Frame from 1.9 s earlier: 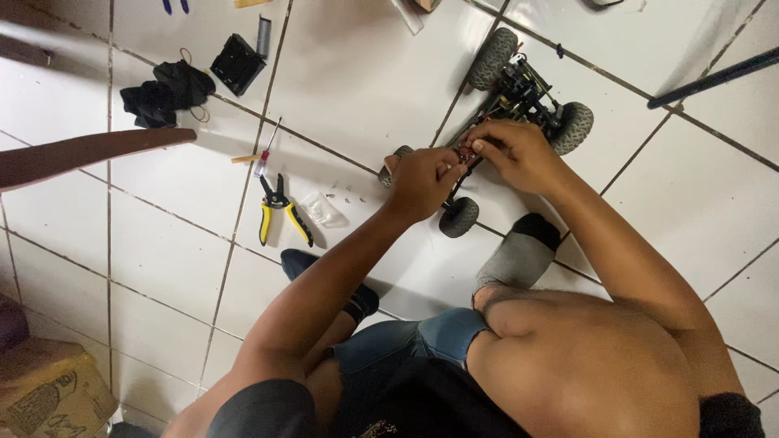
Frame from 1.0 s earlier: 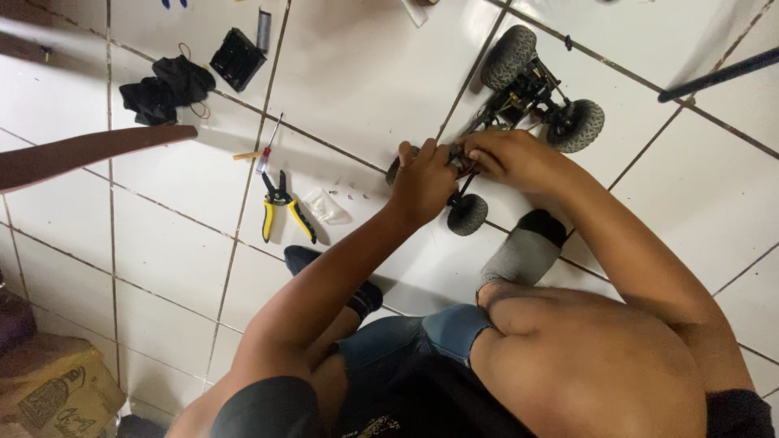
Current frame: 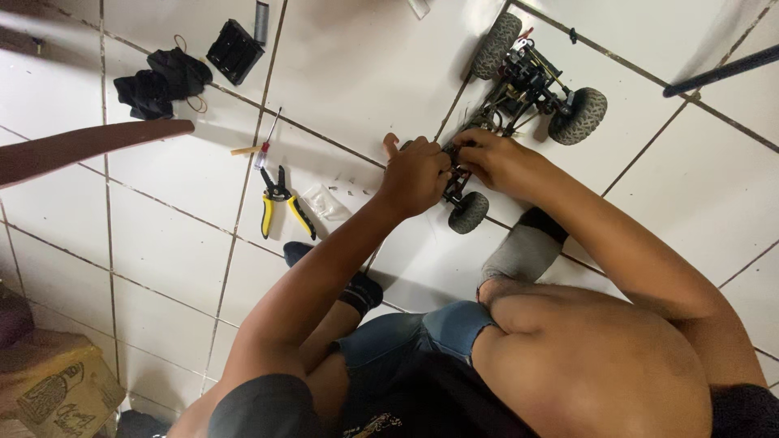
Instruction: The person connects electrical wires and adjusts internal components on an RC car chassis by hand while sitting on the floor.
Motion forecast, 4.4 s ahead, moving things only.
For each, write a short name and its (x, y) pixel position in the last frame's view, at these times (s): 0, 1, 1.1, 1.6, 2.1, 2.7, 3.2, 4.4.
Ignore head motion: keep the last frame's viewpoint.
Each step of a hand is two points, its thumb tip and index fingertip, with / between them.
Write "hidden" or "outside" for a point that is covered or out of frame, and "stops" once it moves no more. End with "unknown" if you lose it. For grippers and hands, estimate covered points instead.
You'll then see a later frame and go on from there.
right hand: (465, 168)/(460, 161) (466, 170)/(463, 164) (466, 171)/(463, 164) (465, 170)/(462, 163) (474, 174)/(463, 171) (468, 171)/(464, 169) (465, 173)/(456, 164) (471, 149)/(470, 155)

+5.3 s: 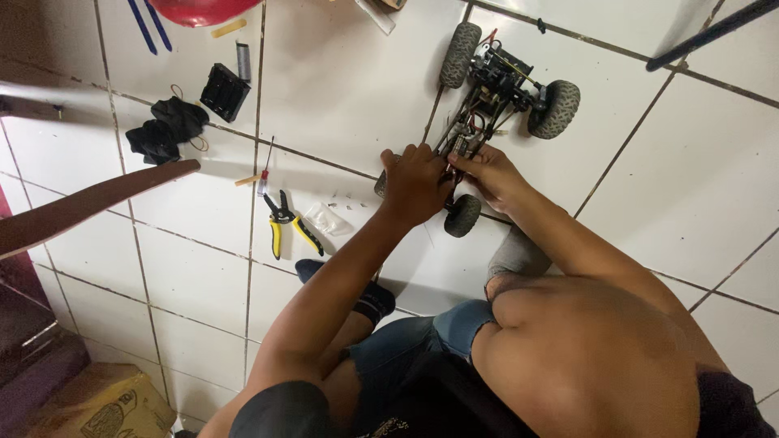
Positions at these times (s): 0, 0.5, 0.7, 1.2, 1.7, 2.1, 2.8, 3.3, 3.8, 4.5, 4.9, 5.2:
left hand: (449, 181)/(440, 176) (450, 173)/(442, 154) (470, 145)/(460, 127) (470, 130)/(463, 123) (465, 126)/(462, 120) (463, 127)/(459, 125) (470, 129)/(467, 123) (474, 134)/(469, 126) stops
right hand: (455, 157)/(454, 151) (456, 160)/(459, 150) (458, 157)/(460, 146) (455, 160)/(465, 158) (500, 138)/(494, 127) (497, 122)/(484, 108) (489, 123)/(481, 114) (493, 125)/(484, 116) (487, 131)/(487, 115) (498, 128)/(495, 114) (494, 125)/(493, 113) (506, 125)/(489, 113)

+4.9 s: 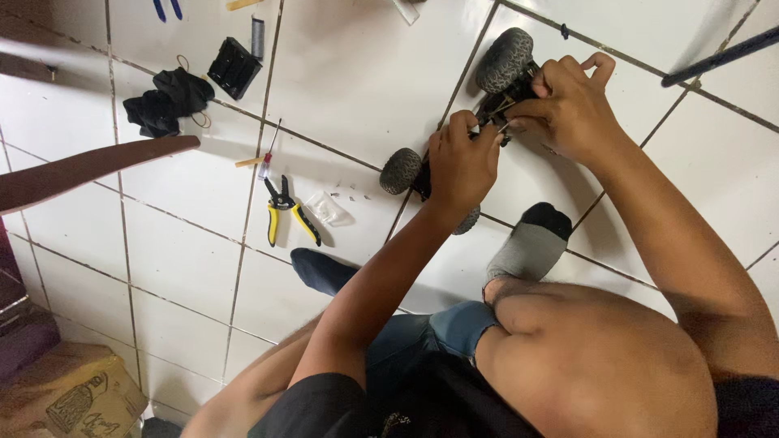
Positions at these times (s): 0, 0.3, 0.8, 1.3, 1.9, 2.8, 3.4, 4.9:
black RC car chassis with wheels and wires: (486, 123) (487, 124) (487, 124) (486, 127) (487, 138) (488, 141) stops
left hand: (499, 139)/(494, 133) (499, 140)/(494, 132) (495, 140)/(492, 135) (498, 137)/(492, 133) (499, 142)/(493, 139) (501, 141)/(490, 139) (454, 136)/(455, 135) (458, 163)/(456, 151)
right hand: (514, 131)/(515, 119) (526, 133)/(510, 119) (541, 132)/(510, 124) (522, 130)/(509, 126) (490, 171)/(484, 164) (467, 164)/(478, 142) (466, 163)/(480, 146) (469, 167)/(467, 156)

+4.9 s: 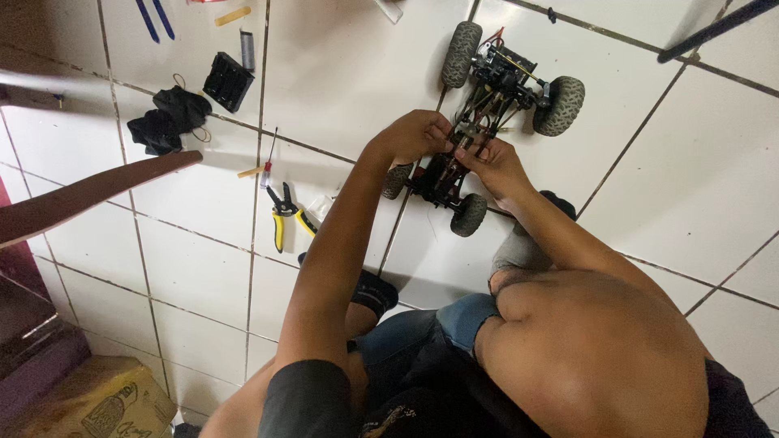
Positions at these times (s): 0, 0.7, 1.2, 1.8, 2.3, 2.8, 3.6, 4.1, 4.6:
black RC car chassis with wheels and wires: (472, 128) (475, 128) (473, 131) (480, 138) (482, 144) (484, 152) (482, 156) (491, 170) (490, 165)
left hand: (448, 149)/(445, 138) (451, 151)/(450, 143) (451, 154)/(449, 146) (457, 159)/(455, 141) (456, 169)/(449, 149) (459, 170)/(452, 152) (458, 170)/(450, 150) (436, 167)/(444, 152) (437, 167)/(444, 152)
right hand: (459, 152)/(457, 141) (462, 153)/(461, 141) (461, 157)/(461, 145) (465, 164)/(468, 156) (465, 175)/(474, 162) (466, 174)/(473, 161) (465, 174)/(473, 168) (472, 176)/(481, 152) (473, 174)/(479, 148)

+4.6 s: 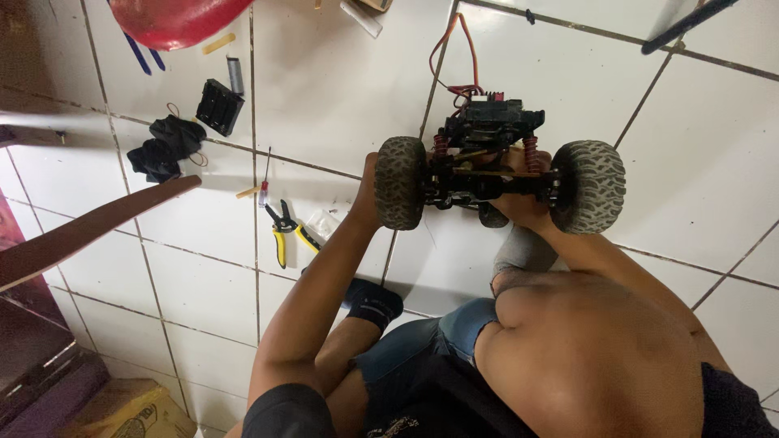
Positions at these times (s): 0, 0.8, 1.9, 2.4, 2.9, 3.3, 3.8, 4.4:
black RC car chassis with wheels and wires: (480, 174) (475, 164) (471, 155) (468, 146) (470, 150) (474, 151) (477, 148) (470, 203)
left hand: (428, 180)/(433, 165) (427, 182)/(423, 153) (440, 175)/(438, 152) (441, 172)/(436, 152) (444, 169)/(439, 147) (444, 168)/(433, 138) (444, 161)/(430, 142) (446, 183)/(443, 170)
right hand: (464, 184)/(468, 158) (464, 179)/(464, 152) (463, 171)/(468, 141) (456, 177)/(466, 155) (453, 171)/(469, 144) (459, 171)/(469, 138) (458, 167)/(466, 133) (472, 166)/(474, 119)

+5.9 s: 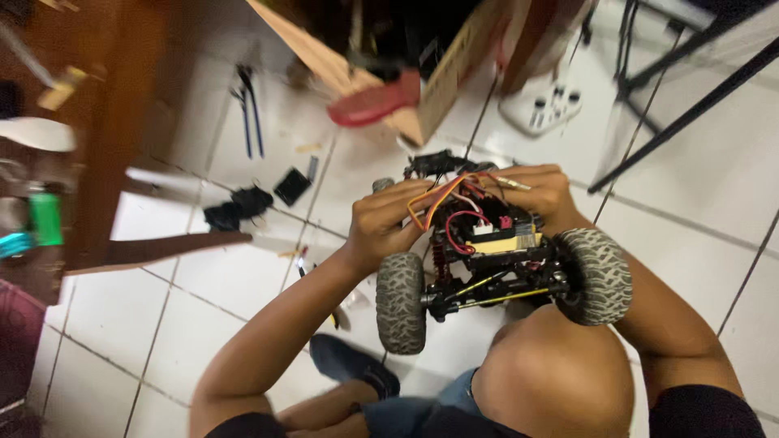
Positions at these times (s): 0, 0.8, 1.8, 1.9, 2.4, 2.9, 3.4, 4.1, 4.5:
black RC car chassis with wheels and wires: (469, 225) (260, 215) (271, 160) (282, 163) (308, 175) (306, 176) (312, 170) (350, 230) (314, 297)
left hand: (433, 212)/(440, 187) (154, 303)/(122, 263) (181, 259)/(170, 226) (199, 259)/(186, 228) (245, 256)/(232, 232) (247, 257)/(249, 219) (262, 253)/(242, 215) (242, 266)/(242, 240) (218, 335)/(214, 299)
right hand: (488, 220)/(478, 182) (289, 227)/(267, 157) (295, 160)/(281, 80) (310, 162)/(295, 92) (331, 178)/(316, 129) (318, 179)/(316, 133) (323, 184)/(317, 130) (366, 197)/(353, 143) (332, 233)/(311, 185)

